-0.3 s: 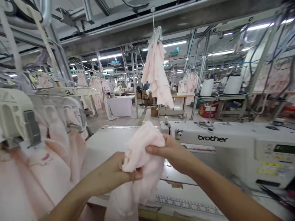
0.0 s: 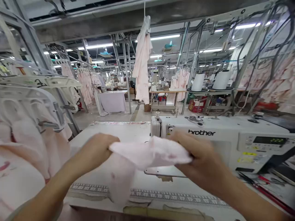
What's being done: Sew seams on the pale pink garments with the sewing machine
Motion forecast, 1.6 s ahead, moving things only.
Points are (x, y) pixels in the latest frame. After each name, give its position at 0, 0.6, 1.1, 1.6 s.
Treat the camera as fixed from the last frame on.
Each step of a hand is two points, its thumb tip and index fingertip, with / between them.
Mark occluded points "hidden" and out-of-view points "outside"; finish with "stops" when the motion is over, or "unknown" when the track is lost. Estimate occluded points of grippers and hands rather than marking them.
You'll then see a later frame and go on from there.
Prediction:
pale pink garment piece: (138, 157) (122, 168) (127, 154) (136, 151)
left hand: (112, 149)/(114, 153) (117, 156)/(127, 156) (143, 157)/(149, 152) (149, 162)/(158, 157)
right hand: (170, 148)/(168, 150) (165, 196)/(157, 185) (167, 168)/(162, 169) (162, 176)/(162, 171)

